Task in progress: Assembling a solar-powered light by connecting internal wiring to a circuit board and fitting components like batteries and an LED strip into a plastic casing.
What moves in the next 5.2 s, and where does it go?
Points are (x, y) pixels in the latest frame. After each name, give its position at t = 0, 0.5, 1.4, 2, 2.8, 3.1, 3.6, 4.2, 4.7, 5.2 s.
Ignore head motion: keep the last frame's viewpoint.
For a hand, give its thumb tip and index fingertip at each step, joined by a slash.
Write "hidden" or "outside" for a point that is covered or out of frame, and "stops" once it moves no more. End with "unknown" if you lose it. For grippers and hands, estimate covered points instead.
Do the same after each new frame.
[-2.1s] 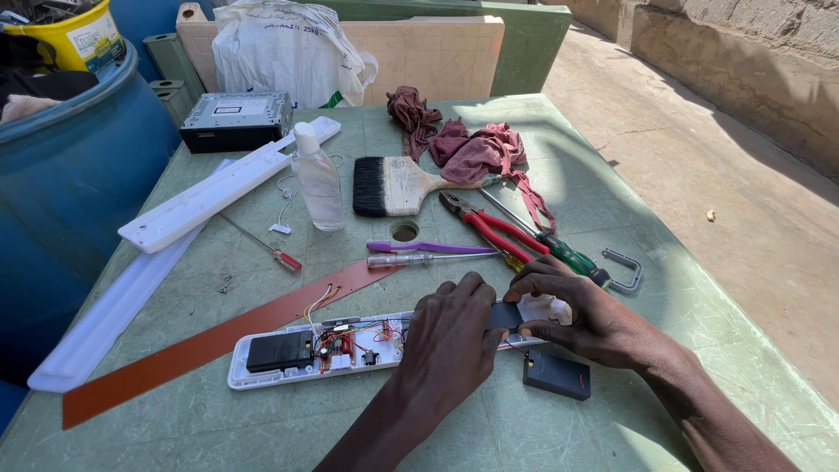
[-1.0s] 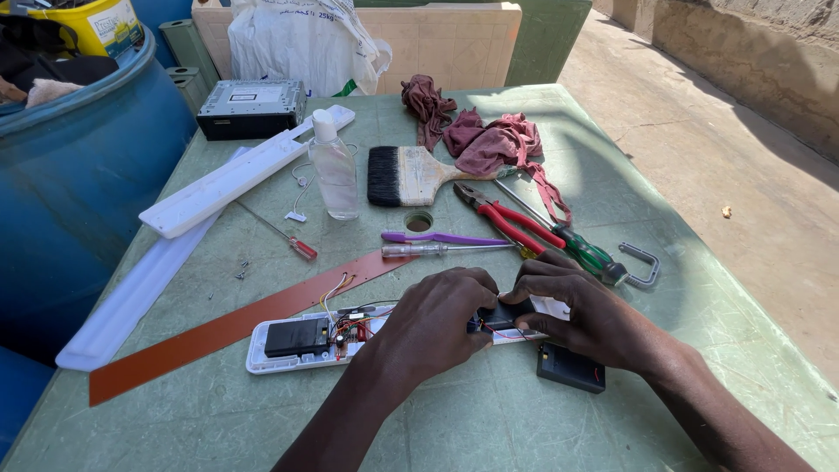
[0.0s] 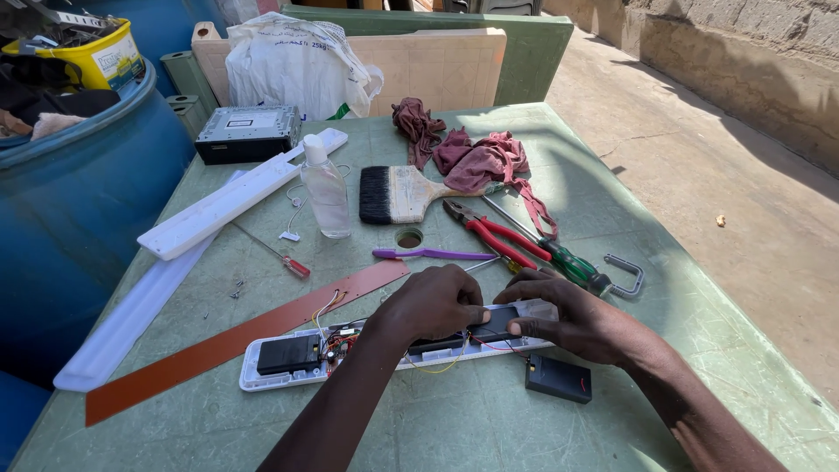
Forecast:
black rectangular battery: (558, 378) (558, 378) (560, 318) (551, 318) (550, 319) (551, 320) (550, 319) (561, 317) (549, 322) (549, 321)
clear-handled tester screwdriver: (465, 269) (432, 285) hidden hidden (424, 302) stops
left hand: (483, 312)/(485, 311) (483, 313)/(484, 311) (511, 302)/(511, 304) (503, 326)/(512, 304) (476, 307)/(512, 321) (480, 318)/(513, 331) (486, 322)/(511, 325) (487, 314)/(508, 320) (504, 342)/(513, 336) (498, 345)/(511, 346)
right hand: (503, 325)/(490, 304) (500, 329)/(489, 310) (571, 328)/(553, 305) (561, 327)/(538, 304) (558, 333)/(545, 309) (563, 329)/(547, 308) (562, 327)/(544, 309) (565, 317)/(550, 310) (549, 304)/(544, 306) (553, 328)/(539, 302)

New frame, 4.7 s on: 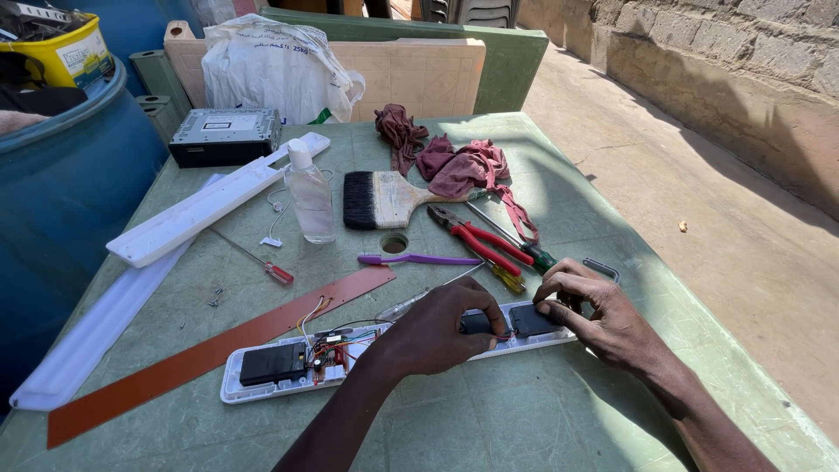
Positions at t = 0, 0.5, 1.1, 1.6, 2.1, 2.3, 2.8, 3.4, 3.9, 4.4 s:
white lamp base with circuit board: (399, 349) (399, 349) (399, 349) (399, 349) (399, 349) (399, 349) (399, 349) (399, 349) (409, 350) (423, 352)
left hand: (494, 341)/(503, 334) (488, 343)/(502, 345) (486, 344)/(499, 346) (481, 342)/(505, 347) (482, 344)/(506, 347) (496, 332)/(501, 323) (513, 333)/(538, 329) (511, 355)/(535, 312) (502, 356)/(500, 313) (249, 397)/(248, 346)
right hand: (537, 302)/(531, 305) (541, 326)/(527, 301) (539, 329)/(528, 305) (559, 328)/(532, 304) (555, 330)/(533, 311) (555, 316)/(541, 286) (559, 358)/(532, 327) (604, 331)/(598, 300) (549, 353)/(548, 283) (537, 344)/(524, 291)

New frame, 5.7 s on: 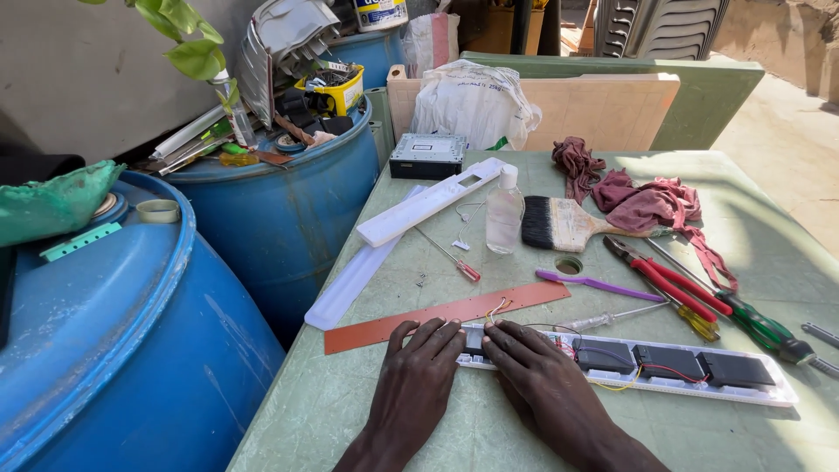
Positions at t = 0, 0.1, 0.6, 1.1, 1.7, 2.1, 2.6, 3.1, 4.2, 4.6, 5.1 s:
white lamp base with circuit board: (603, 363) (604, 358) (596, 355) (584, 355) (564, 349) stops
black rectangular battery: (669, 363) (669, 363) (669, 363) (646, 356) (635, 347) hidden hidden hidden hidden hidden hidden
left hand: (453, 354)/(465, 333) (465, 367)/(473, 328) (487, 368)/(483, 323) (469, 373)/(462, 328) (577, 372)/(583, 330) (582, 356)/(582, 346) (576, 362)/(593, 324) (555, 311)/(557, 281) (330, 243)/(344, 236) stops
right hand: (494, 372)/(477, 341) (499, 375)/(479, 343) (625, 288)/(614, 274) (653, 358)/(630, 324) (594, 357)/(581, 340) (593, 350)/(591, 346) (588, 363)/(581, 346) (591, 364)/(581, 341) (600, 358)/(588, 340) stops

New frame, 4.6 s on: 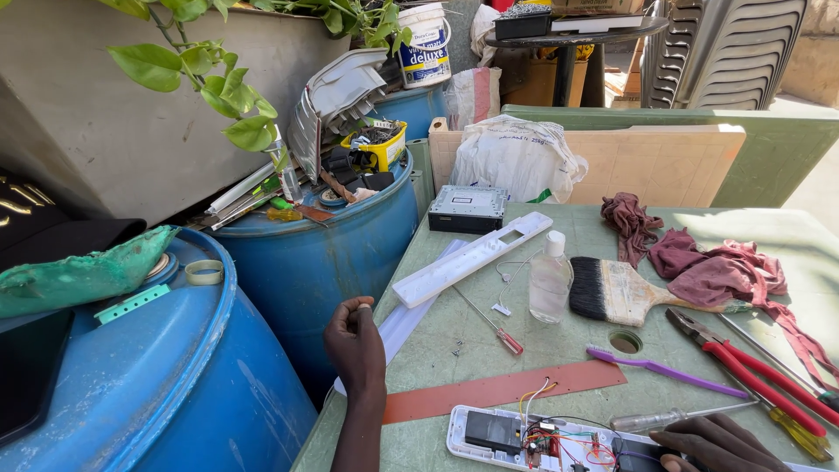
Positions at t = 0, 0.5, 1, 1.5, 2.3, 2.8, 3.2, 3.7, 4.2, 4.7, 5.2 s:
white plastic cover with rectangular cutout: (472, 257) (472, 257) (472, 257) (472, 257) (472, 257) (472, 257) (472, 257) (476, 259) (455, 225) (461, 192) (569, 257)
left hand: (364, 310)/(377, 302) (367, 308)/(378, 302) (360, 308)/(372, 300) (361, 308)/(373, 299) (362, 309)/(374, 300) (364, 309)/(374, 301) (366, 309)/(376, 302) (435, 315)/(406, 274) (383, 262)/(371, 264) (373, 259)/(391, 259) (410, 295)/(446, 304)
right hand: (665, 459)/(648, 433) (663, 459)/(649, 433) (663, 458)/(647, 433) (664, 461)/(646, 433) (664, 461)/(648, 434) (664, 461)/(649, 433) (665, 461)/(648, 434) (760, 438)/(742, 413) (753, 373)/(742, 356) (692, 312)/(682, 310) (729, 347)/(744, 290)

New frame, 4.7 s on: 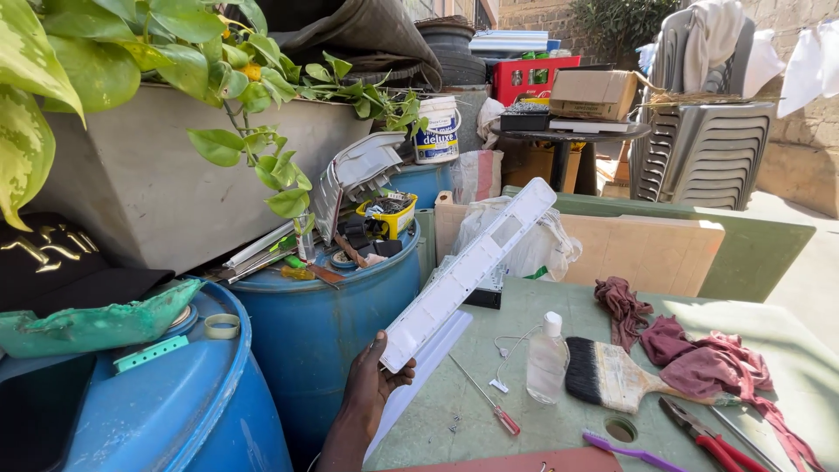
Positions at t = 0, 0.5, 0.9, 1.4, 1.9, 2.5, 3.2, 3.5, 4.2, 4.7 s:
white plastic cover with rectangular cutout: (469, 273) (579, 353) (601, 412) (587, 445) (602, 389) (601, 391) (534, 423) (483, 409) (368, 403) (406, 392)
LED strip with orange-brown back: (505, 465) (505, 465) (505, 465) (505, 465) outside outside outside outside outside outside
left hand: (380, 334)/(396, 334) (417, 379)/(451, 389) (436, 371)/(462, 391) (442, 381)/(468, 386) (488, 467)/(483, 449) outside outside/(512, 435) (487, 419)/(488, 366) (317, 374)/(348, 346) (362, 366)/(382, 343)
right hand: (695, 409)/(684, 405) (740, 460)/(748, 398) (789, 463)/(775, 428) outside/(711, 439) outside/(729, 434) outside/(726, 432) outside/(668, 441) outside/(592, 422) outside/(526, 471) outside

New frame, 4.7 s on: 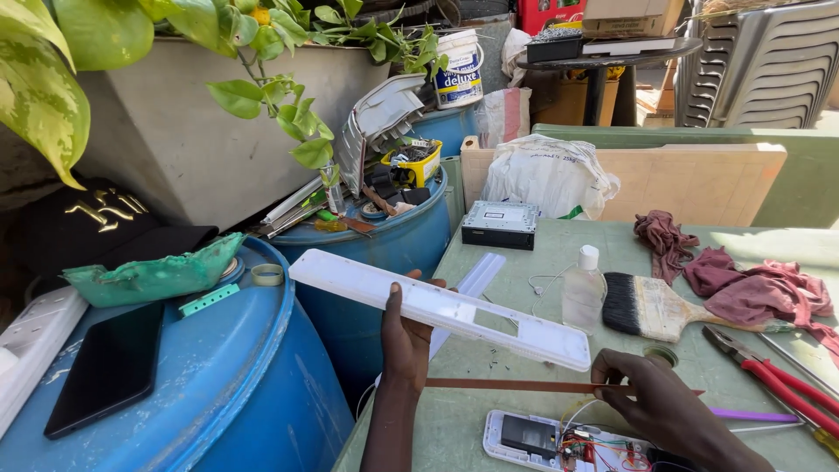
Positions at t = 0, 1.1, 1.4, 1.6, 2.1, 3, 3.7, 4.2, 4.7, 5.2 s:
white plastic cover with rectangular cutout: (439, 307) outside outside outside outside (457, 427) (447, 406) (469, 423) (485, 402) (490, 408)
LED strip with orange-brown back: (537, 387) (514, 405) (516, 393) (506, 392) (501, 391) (540, 411) (522, 401) (497, 420) (448, 445) (448, 446)
left hand: (397, 288)/(415, 269) outside outside outside outside/(322, 460) (451, 434)/(424, 392) outside/(297, 465) outside/(426, 422) outside outside
right hand: (601, 388)/(600, 393) (571, 374)/(571, 377) (577, 374)/(578, 377) (570, 373)/(568, 374) (559, 377)/(558, 376) (600, 418)/(562, 346) (577, 418)/(546, 362) (593, 425)/(557, 374) (606, 418)/(574, 363) (607, 417)/(577, 364)

